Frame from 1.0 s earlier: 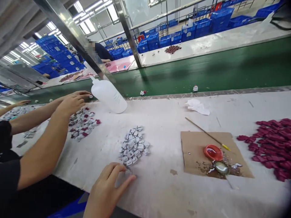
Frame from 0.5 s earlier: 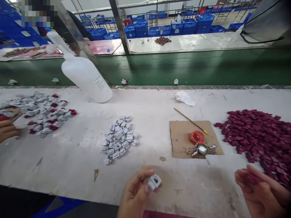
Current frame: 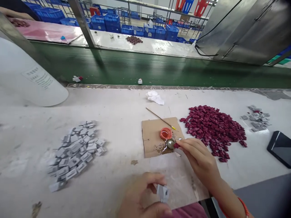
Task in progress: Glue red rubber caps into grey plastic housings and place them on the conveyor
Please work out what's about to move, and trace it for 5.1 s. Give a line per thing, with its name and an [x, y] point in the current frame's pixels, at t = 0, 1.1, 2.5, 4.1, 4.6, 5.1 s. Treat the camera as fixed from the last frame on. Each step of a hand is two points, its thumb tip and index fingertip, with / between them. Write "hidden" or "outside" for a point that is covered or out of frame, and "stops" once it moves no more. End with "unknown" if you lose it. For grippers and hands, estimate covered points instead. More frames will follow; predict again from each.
grey plastic housing: hidden [151, 175] hidden [134, 82] stops
red rubber cap: [176, 145] [157, 170] hidden [138, 83] stops
grey plastic housing: hidden hidden hidden [142, 182] [149, 193] [155, 182]
red rubber cap: hidden hidden hidden [173, 144] [173, 143] [183, 153]
right hand: [184, 148]/[176, 143] [164, 175]/[162, 173] unknown

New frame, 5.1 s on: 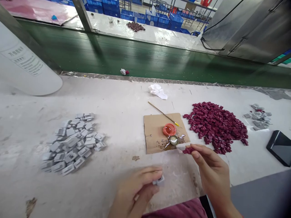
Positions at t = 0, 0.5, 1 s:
red rubber cap: [188, 150] [164, 176] [161, 174]
left hand: [160, 184]/[163, 175] [149, 180]/[153, 176] [149, 179]/[152, 175]
right hand: [191, 152]/[190, 148] [170, 181]/[167, 176] [167, 179]/[163, 176]

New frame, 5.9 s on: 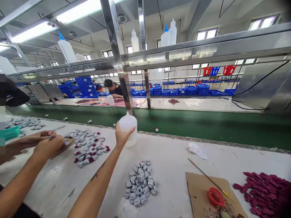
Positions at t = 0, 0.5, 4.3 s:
white plastic glue bottle: [129, 129] [126, 128] [143, 142]

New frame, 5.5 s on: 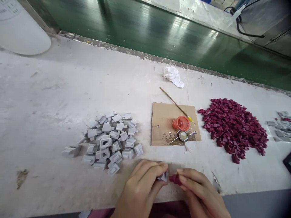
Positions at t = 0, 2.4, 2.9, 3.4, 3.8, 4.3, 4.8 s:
grey plastic housing: [162, 176] [154, 31] stops
red rubber cap: [175, 179] [160, 33] stops
grey plastic housing: hidden hidden hidden [163, 194] [163, 187] [163, 179] [160, 176]
red rubber cap: hidden [216, 157] [186, 137] [185, 137] [187, 136] [190, 156] [167, 175]
left hand: [163, 177]/[169, 170] [145, 157]/[154, 157] unknown
right hand: [185, 185]/[179, 180] [220, 160]/[221, 152] [199, 143]/[196, 138] [196, 142]/[188, 137] [195, 142]/[188, 136] [193, 164]/[195, 159] [176, 183]/[172, 179]

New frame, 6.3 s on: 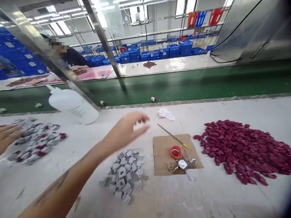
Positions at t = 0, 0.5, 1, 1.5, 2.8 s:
grey plastic housing: hidden [141, 188] [148, 196] [160, 207] [156, 203]
red rubber cap: hidden [204, 200] [198, 191] [183, 164] [176, 180]
left hand: [150, 127]/[149, 122] [137, 192]/[143, 185] unknown

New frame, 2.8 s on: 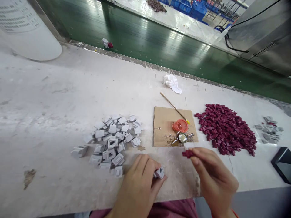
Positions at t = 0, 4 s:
grey plastic housing: [160, 173] [127, 45]
red rubber cap: [188, 154] [131, 47]
left hand: [159, 175]/[159, 174] [166, 184]/[166, 171]
right hand: [191, 159]/[192, 153] [194, 143]/[188, 137]

